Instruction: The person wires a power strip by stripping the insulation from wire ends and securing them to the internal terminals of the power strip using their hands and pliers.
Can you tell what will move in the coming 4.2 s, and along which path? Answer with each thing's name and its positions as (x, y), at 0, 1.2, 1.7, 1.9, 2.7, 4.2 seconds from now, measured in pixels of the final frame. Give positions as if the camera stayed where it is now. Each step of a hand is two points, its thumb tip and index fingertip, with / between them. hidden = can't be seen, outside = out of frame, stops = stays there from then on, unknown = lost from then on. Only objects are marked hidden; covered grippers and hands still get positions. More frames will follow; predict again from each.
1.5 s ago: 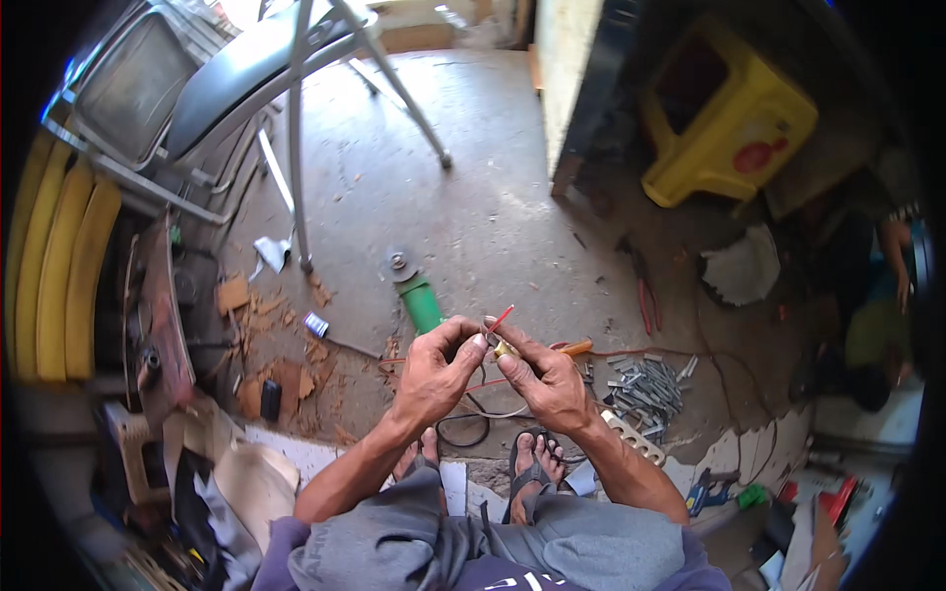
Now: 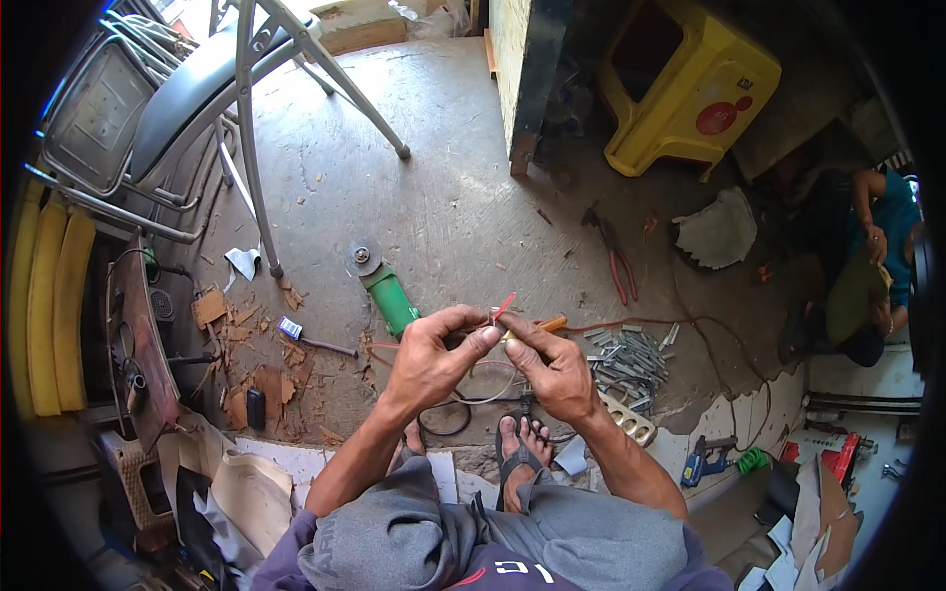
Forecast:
thin red electrical wire: (497, 315) (487, 314) (487, 313) (485, 315) (479, 316) (466, 320)
left hand: (495, 333)/(493, 323) (485, 333)/(483, 321) (483, 330)/(482, 323) (477, 324)/(481, 322) (471, 327)/(476, 315) (458, 330)/(459, 346)

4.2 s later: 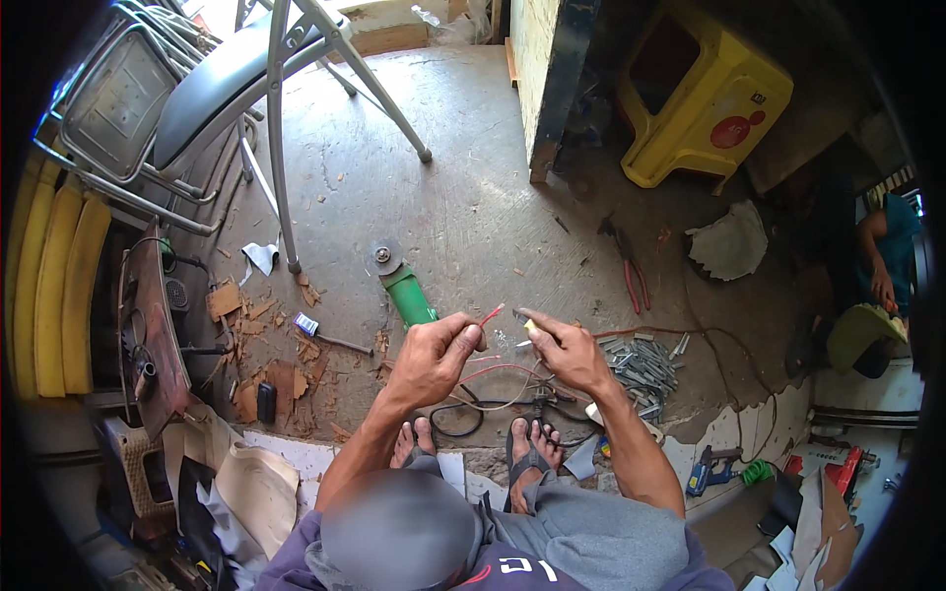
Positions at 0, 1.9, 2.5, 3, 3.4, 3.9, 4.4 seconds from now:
thin red electrical wire: (483, 321) (499, 376) (471, 365) (451, 342) (467, 326) (458, 315) (469, 319)
yellow utility knife: (531, 327) (533, 316) (533, 316) (533, 316) (528, 315) (551, 308) (490, 333)
left hand: (476, 330)/(476, 346) (481, 388)/(481, 382) (429, 337)/(437, 347) (463, 359)/(406, 312) (465, 340)/(467, 328) (462, 327)/(465, 325) (468, 332)/(465, 316)
right hand: (527, 341)/(526, 311) (514, 377)/(514, 375) (510, 366)/(519, 331) (485, 332)/(475, 328) (509, 324)/(516, 302) (542, 322)/(538, 310) (488, 348)/(482, 302)

